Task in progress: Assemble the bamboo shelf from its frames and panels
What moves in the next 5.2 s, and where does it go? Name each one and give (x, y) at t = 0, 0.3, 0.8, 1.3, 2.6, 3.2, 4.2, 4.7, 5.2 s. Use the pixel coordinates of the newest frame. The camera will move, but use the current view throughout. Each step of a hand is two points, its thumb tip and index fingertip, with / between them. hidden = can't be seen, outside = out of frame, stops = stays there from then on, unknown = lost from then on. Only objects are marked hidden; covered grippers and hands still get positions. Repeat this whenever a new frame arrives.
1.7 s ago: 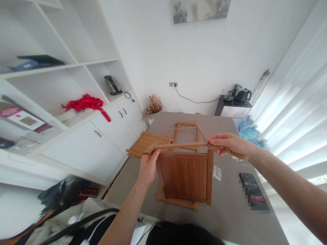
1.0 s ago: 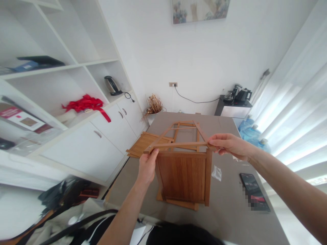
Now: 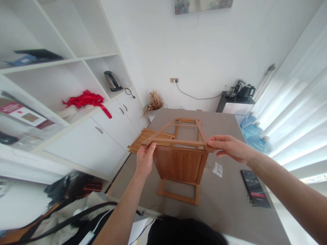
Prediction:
left hand: (155, 144)/(156, 143) (155, 146)/(156, 144) (155, 148)/(156, 146) (155, 147)/(157, 144) (155, 149)/(157, 146) (154, 150)/(157, 148) (142, 146)/(153, 145) (148, 149)/(152, 148) (147, 147)/(152, 147)
right hand: (208, 144)/(209, 147) (208, 144)/(209, 149) (208, 147)/(209, 151) (208, 148)/(209, 152) (206, 148)/(209, 154) (206, 149)/(204, 156) (208, 150)/(204, 155) (210, 148)/(205, 152) (210, 149)/(207, 154)

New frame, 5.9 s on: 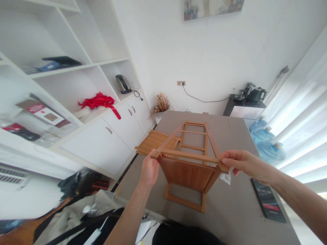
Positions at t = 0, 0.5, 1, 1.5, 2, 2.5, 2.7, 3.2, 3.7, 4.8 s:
bamboo ladder-shaped side frame: (192, 135) (192, 136) (188, 133) (187, 134) (188, 135) (190, 134) (191, 134) (193, 134) (193, 134) (201, 135)
left hand: (155, 150)/(161, 152) (155, 151)/(162, 152) (154, 151)/(159, 147) (151, 157)/(156, 153) (152, 160)/(156, 157) (153, 159)/(157, 157) (154, 158)/(158, 157) (156, 157)/(159, 156) (149, 156)/(157, 152) (152, 153)/(161, 152)
right hand: (221, 160)/(220, 165) (213, 149)/(213, 154) (162, 153)/(156, 153) (158, 156)/(154, 156) (158, 156)/(155, 156) (159, 157)/(155, 156) (160, 156)/(155, 156) (158, 153)/(157, 155) (157, 153)/(158, 156) unknown

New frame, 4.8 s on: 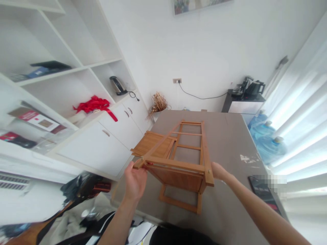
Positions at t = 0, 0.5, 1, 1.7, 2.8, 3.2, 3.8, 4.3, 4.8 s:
bamboo ladder-shaped side frame: (188, 137) (188, 135) (189, 135) (185, 137) (182, 118) (181, 117) (178, 123) (178, 128) (180, 127)
slatted bamboo shelf panel: (179, 180) (180, 176) (180, 177) (176, 182) (168, 181) (170, 179) (169, 181) (168, 181) (170, 180)

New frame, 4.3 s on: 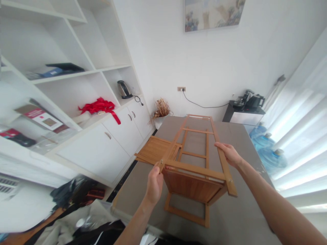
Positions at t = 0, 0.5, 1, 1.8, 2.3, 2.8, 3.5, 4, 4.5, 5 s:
bamboo ladder-shaped side frame: (196, 135) (198, 134) (200, 127) (194, 129) stops
small metal hex key: hidden hidden (184, 146) (156, 162) (150, 182) (149, 173) (151, 168) (157, 150) (157, 149) (158, 160)
left hand: (159, 166)/(168, 161) (160, 166)/(168, 161) (160, 166)/(167, 160) (155, 170)/(163, 162) (155, 172)/(164, 167) (154, 169)/(164, 164) (155, 169)/(163, 164) (154, 171)/(162, 164) (155, 171)/(163, 165) (155, 172)/(163, 167)
right hand: (216, 144)/(215, 149) (225, 144)/(224, 147) (190, 148)/(183, 147) (158, 160)/(155, 156) (157, 175)/(147, 178) (155, 166)/(147, 168) (157, 165)/(151, 171) (158, 156)/(158, 157) (157, 154)/(160, 157) (161, 159)/(161, 160)

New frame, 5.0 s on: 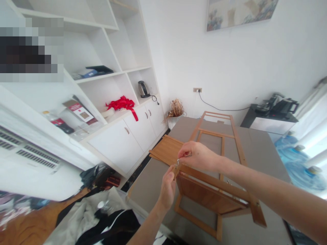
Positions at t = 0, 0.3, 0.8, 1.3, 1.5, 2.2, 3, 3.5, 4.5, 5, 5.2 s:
small metal hex key: (178, 161) (177, 162) (183, 161) (181, 165) (180, 167) (177, 174) (179, 177) (183, 175) (184, 171) hidden hidden
right hand: (181, 161)/(180, 162) (181, 160)/(180, 163) (180, 163)/(180, 167) (178, 165)/(182, 168) (179, 165)/(180, 167) (175, 166)/(174, 172) (180, 170)/(175, 172) (182, 168)/(176, 172) (175, 171)/(177, 174) (176, 170)/(177, 172) (177, 169)/(176, 172)

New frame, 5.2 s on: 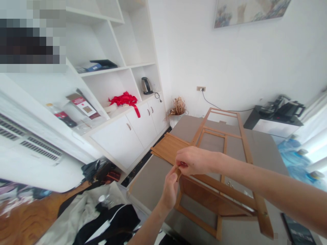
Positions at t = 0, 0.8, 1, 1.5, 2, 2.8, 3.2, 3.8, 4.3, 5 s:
bamboo ladder-shaped side frame: (222, 135) (225, 134) (224, 136) (224, 136) (222, 142) (228, 126) (228, 124) (227, 125) (228, 127) (228, 129)
left hand: (176, 173)/(183, 164) (177, 172)/(184, 164) (177, 172)/(185, 164) (178, 169)/(186, 162) (180, 167)/(188, 162) (179, 170)/(187, 167) (178, 169)/(185, 164) stops

